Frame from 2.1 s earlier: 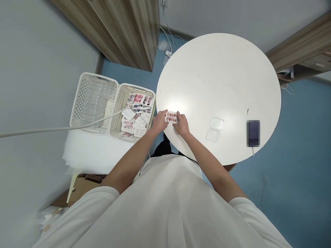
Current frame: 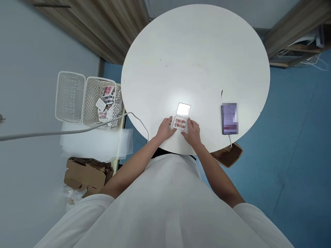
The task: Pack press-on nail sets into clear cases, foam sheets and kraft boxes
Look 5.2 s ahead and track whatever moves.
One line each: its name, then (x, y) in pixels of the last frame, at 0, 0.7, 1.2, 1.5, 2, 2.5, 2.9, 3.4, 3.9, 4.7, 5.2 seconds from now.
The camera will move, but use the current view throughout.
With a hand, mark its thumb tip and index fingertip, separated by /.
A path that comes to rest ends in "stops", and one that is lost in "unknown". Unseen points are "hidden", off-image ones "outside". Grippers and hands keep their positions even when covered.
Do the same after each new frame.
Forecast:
card of pink press-on nails: (180, 123) (173, 133) (160, 138) (159, 144) (158, 144) (163, 145) (178, 144) (191, 143) (190, 138) (148, 115) (134, 110)
clear plastic hinged case: (181, 120) (173, 129) (161, 134) (160, 139) (158, 143) (163, 144) (179, 143) (191, 143) (190, 137) (147, 115) (134, 109)
left hand: (176, 128)/(174, 116) (171, 128)/(166, 130) (154, 133)/(160, 132) (154, 139)/(159, 137) (154, 138)/(158, 137) (158, 139)/(161, 137) (169, 139)/(176, 134) (187, 150)/(187, 138) (185, 144)/(184, 134) (148, 122)/(145, 112) (134, 115)/(132, 109)
right hand: (182, 132)/(188, 118) (176, 139)/(180, 125) (164, 146)/(174, 130) (169, 140)/(172, 130) (172, 143)/(171, 134) (171, 149)/(176, 139) (184, 147)/(189, 138) (197, 147)/(198, 138) (194, 142)/(196, 134) (151, 121)/(157, 113) (138, 116)/(145, 108)

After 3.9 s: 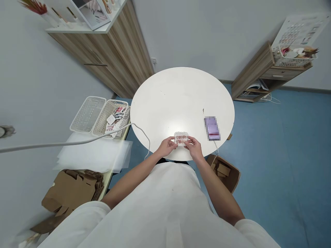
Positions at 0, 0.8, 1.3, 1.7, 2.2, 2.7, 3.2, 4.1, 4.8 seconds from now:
card of pink press-on nails: (181, 139) (149, 125) (139, 123) (138, 116) (137, 114) stops
clear plastic hinged case: (181, 138) (149, 125) (139, 123) (138, 115) (137, 114) stops
left hand: (178, 145)/(177, 139) (148, 130)/(146, 124) (137, 127)/(135, 123) (136, 122)/(135, 118) (136, 121)/(135, 116) (136, 123)/(133, 117) (138, 136)/(135, 131) (110, 164)/(111, 161) (102, 161)/(103, 159)
right hand: (185, 142)/(186, 137) (151, 129)/(156, 124) (140, 128)/(146, 123) (139, 122)/(145, 116) (138, 121)/(145, 115) (137, 122)/(146, 114) (140, 135)/(145, 127) (116, 158)/(119, 155) (107, 158)/(110, 150)

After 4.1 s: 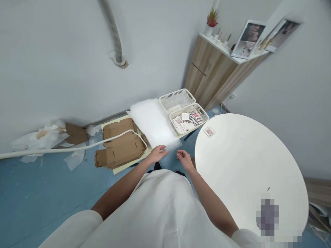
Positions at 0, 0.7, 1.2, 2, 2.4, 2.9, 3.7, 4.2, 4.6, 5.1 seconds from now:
white foam sheet: (154, 123) (154, 123) (150, 119) (150, 120) (151, 122) (153, 126) (156, 126) (160, 127) (164, 130) (190, 157)
left hand: (168, 152)/(166, 148) (161, 141)/(160, 138) (160, 132)/(160, 131) (156, 131)/(158, 134) (155, 131)/(155, 131) (152, 137)/(151, 134) (162, 147)/(160, 139) (162, 145)/(160, 141) (159, 141)/(158, 134) (172, 136)/(166, 125)
right hand: (177, 154)/(177, 151) (164, 142)/(167, 136) (160, 138)/(160, 129) (160, 131)/(159, 127) (163, 129)/(162, 125) (165, 126)/(167, 123) (169, 124)/(169, 122) (173, 120)/(170, 119) (174, 122)/(169, 122) (207, 151)/(201, 150)

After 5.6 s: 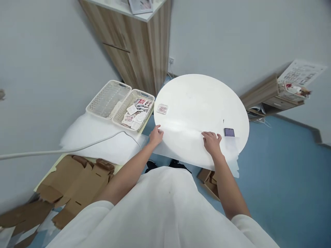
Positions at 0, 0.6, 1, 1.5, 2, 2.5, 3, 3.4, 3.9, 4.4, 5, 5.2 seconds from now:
card of pink press-on nails: (162, 109) (162, 109) (162, 109) (162, 109) (162, 109) (162, 109) (162, 109) (162, 109) (168, 113) (197, 131) (199, 135) (199, 135)
clear plastic hinged case: (162, 109) (162, 109) (162, 109) (162, 109) (162, 109) (162, 109) (162, 109) (162, 109) (168, 112) (197, 130) (200, 135) (200, 135)
white foam sheet: (191, 143) (186, 143) (187, 141) (191, 135) (191, 133) stops
left hand: (162, 133)/(160, 126) (170, 128)/(169, 124) (183, 134)/(181, 126) (191, 146)/(194, 135) (187, 143)/(190, 134) (185, 139)/(188, 130) (173, 131)/(173, 121) (157, 116)/(156, 109) (163, 118)/(165, 112) (187, 135)/(191, 130) (190, 140)/(194, 136) (189, 141)/(191, 134)
right hand: (206, 138)/(200, 135) (204, 142)/(204, 134) (204, 140)/(206, 133) (203, 136)/(213, 134) (198, 146)/(202, 138) (196, 142)/(201, 135) (185, 131)/(190, 125) (164, 116)/(168, 113) (168, 119)/(171, 114) (198, 140)/(198, 133) (199, 145)/(198, 138) (200, 145)/(200, 138)

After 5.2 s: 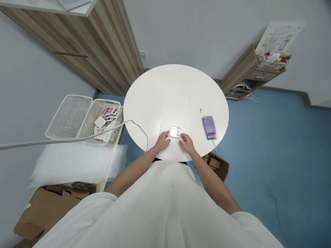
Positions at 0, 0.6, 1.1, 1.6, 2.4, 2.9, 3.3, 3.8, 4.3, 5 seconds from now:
clear plastic hinged case: (175, 132) (173, 136) (173, 136) (173, 136) (170, 140) hidden hidden hidden hidden hidden
left hand: (168, 140)/(170, 132) (165, 152)/(167, 145) (163, 138)/(164, 133) (165, 136)/(168, 131) (167, 146)/(170, 140) (166, 141)/(168, 139) (162, 133)/(163, 133) (158, 132)/(158, 131) (166, 143)/(169, 133) (161, 141)/(162, 138)
right hand: (180, 141)/(179, 134) (177, 148)/(176, 150) (181, 144)/(181, 146) (181, 140)/(181, 138) (176, 146)/(174, 141) (174, 142)/(173, 141) (177, 135)/(176, 135) (184, 133)/(184, 129) (173, 144)/(172, 137) (175, 141)/(176, 139)

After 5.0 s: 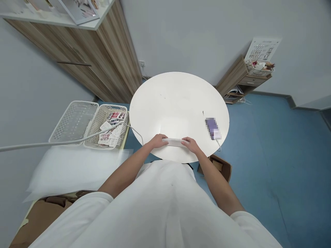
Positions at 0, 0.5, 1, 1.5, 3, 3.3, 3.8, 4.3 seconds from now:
left hand: (168, 143)/(168, 140) (161, 138)/(159, 141) (169, 144)/(171, 136) (174, 153)/(178, 143) (164, 145)/(161, 144) (169, 144)/(166, 145) (174, 148)/(175, 148) (173, 148)/(174, 141)
right hand: (182, 142)/(182, 141) (184, 139)/(186, 142) (183, 140)/(188, 136) (185, 142)/(186, 142) (175, 149)/(175, 140) (174, 148)/(174, 140) (176, 144)/(175, 139) (176, 146)/(177, 138)

